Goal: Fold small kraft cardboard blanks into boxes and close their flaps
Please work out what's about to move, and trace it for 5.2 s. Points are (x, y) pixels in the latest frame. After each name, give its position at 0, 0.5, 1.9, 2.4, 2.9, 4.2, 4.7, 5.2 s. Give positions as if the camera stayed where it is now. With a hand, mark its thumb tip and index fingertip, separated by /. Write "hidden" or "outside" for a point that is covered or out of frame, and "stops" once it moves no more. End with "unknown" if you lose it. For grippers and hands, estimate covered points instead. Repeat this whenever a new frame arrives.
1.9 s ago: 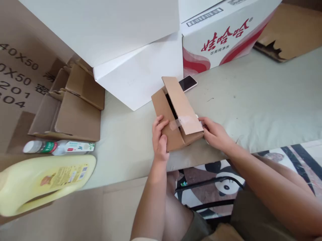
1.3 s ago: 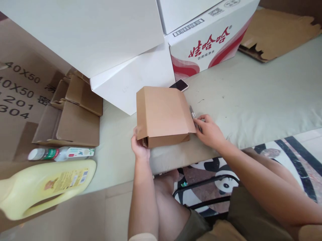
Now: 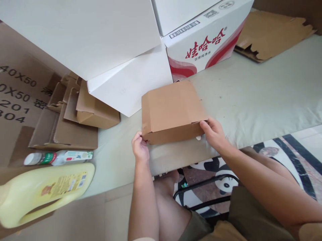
kraft cardboard box with clear tape: (173, 113) (177, 117) (157, 133) (161, 137) stops
left hand: (141, 135)/(143, 139) (150, 132)/(145, 127) (129, 137)/(138, 138) (126, 135)/(131, 138) (127, 134)/(129, 129) stops
right hand: (199, 121)/(197, 124) (209, 121)/(208, 124) (204, 118)/(201, 116) (199, 121)/(196, 121) (201, 118)/(198, 120) (199, 120)/(196, 124) stops

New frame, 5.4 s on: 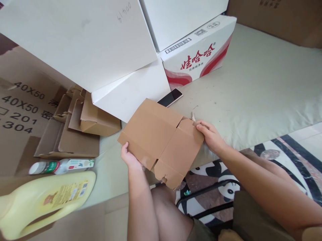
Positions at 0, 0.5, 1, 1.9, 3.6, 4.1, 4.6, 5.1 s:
kraft cardboard box with clear tape: (162, 142) (165, 136) (172, 126) (176, 126) outside (233, 38) stops
right hand: (195, 125)/(193, 130) (199, 121)/(202, 130) (198, 120)/(202, 129) (203, 128)/(206, 132) outside (239, 100)/(239, 97) (113, 132)/(110, 130) (105, 129)/(109, 128)

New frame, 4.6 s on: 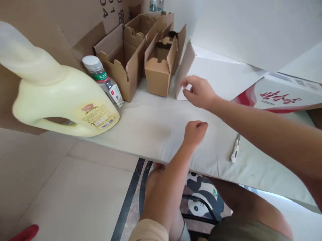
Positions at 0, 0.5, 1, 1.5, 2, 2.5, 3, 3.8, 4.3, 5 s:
small kraft cardboard box: (162, 66) (174, 68) (230, 135) (230, 132) (219, 132) (219, 135) (219, 134) (220, 136) stops
left hand: (205, 126)/(197, 131) (163, 112)/(161, 121) (200, 112)/(206, 112) (218, 113)/(213, 111) (214, 114)/(208, 113) (213, 115)/(208, 112) (213, 115)/(207, 112) (211, 115)/(209, 113) stops
right hand: (186, 92)/(183, 88) (180, 84)/(183, 85) (251, 137)/(253, 134) (255, 138)/(255, 135) (263, 138)/(264, 134) (264, 138)/(257, 134) stops

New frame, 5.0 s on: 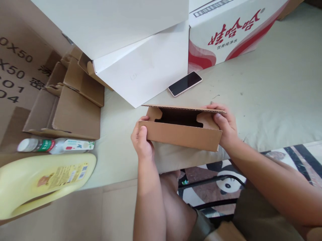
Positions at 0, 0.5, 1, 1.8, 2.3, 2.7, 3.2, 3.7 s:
small kraft cardboard box: (181, 128) (181, 127) (182, 128) (183, 129) (183, 129) (184, 129) (180, 127) (181, 118)
left hand: (142, 126)/(148, 119) (142, 125)/(149, 121) (142, 126)/(149, 121) (142, 130)/(148, 123) (144, 127)/(149, 123) (146, 128)/(147, 119) (140, 127)/(145, 121) (136, 124)/(139, 119)
right hand: (214, 114)/(207, 110) (214, 114)/(207, 109) (215, 114)/(208, 109) (215, 115)/(207, 109) (217, 115)/(205, 119) (216, 120)/(205, 120) (217, 115)/(209, 107) (219, 115)/(214, 101)

